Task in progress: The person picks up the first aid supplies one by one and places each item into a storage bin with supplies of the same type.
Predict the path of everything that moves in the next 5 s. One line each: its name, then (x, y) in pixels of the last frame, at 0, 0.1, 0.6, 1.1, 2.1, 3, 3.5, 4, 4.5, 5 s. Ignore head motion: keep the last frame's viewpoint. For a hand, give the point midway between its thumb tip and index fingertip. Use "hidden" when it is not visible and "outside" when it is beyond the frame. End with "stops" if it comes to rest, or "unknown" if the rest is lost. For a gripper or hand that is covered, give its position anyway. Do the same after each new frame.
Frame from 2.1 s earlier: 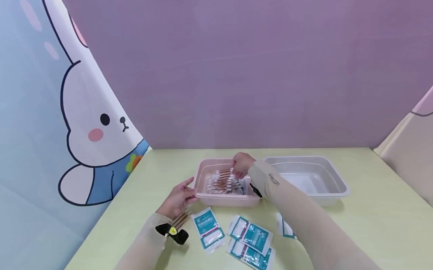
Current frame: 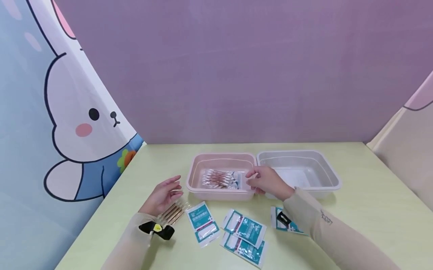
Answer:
clear pack of brown cotton swabs: (173, 214) (173, 214) (173, 214) (173, 214) (174, 215) (170, 214) (164, 202) (161, 190) (174, 174) (197, 163)
left hand: (177, 179) (173, 179) (165, 184) (162, 193) (167, 214) (162, 213) (156, 200) (153, 188) (168, 172) (190, 160)
right hand: (245, 180) (247, 183) (250, 190) stops

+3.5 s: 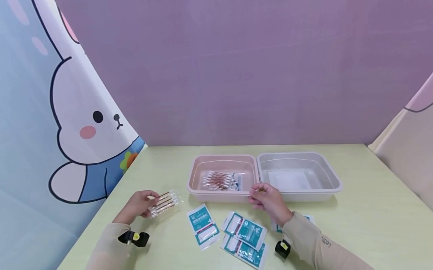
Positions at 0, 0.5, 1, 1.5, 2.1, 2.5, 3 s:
clear pack of brown cotton swabs: (164, 203) (161, 191) (175, 175) (197, 165) (216, 164) (222, 166) hidden
left hand: (157, 201) (154, 189) (169, 174) (190, 162) (210, 160) (218, 161) unknown

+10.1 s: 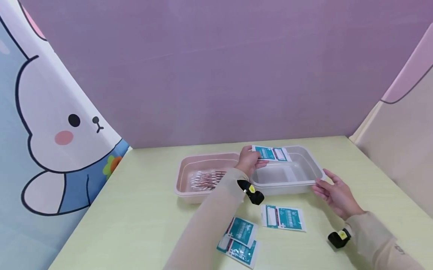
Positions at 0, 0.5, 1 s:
left hand: (255, 152) (263, 157) unknown

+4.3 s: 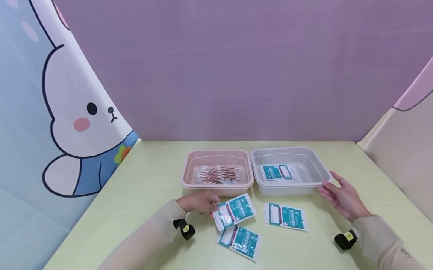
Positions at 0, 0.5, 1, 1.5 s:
teal and white dressing packet: (234, 211) (238, 205) (246, 189) hidden
left hand: (216, 212) (218, 206) (226, 188) unknown

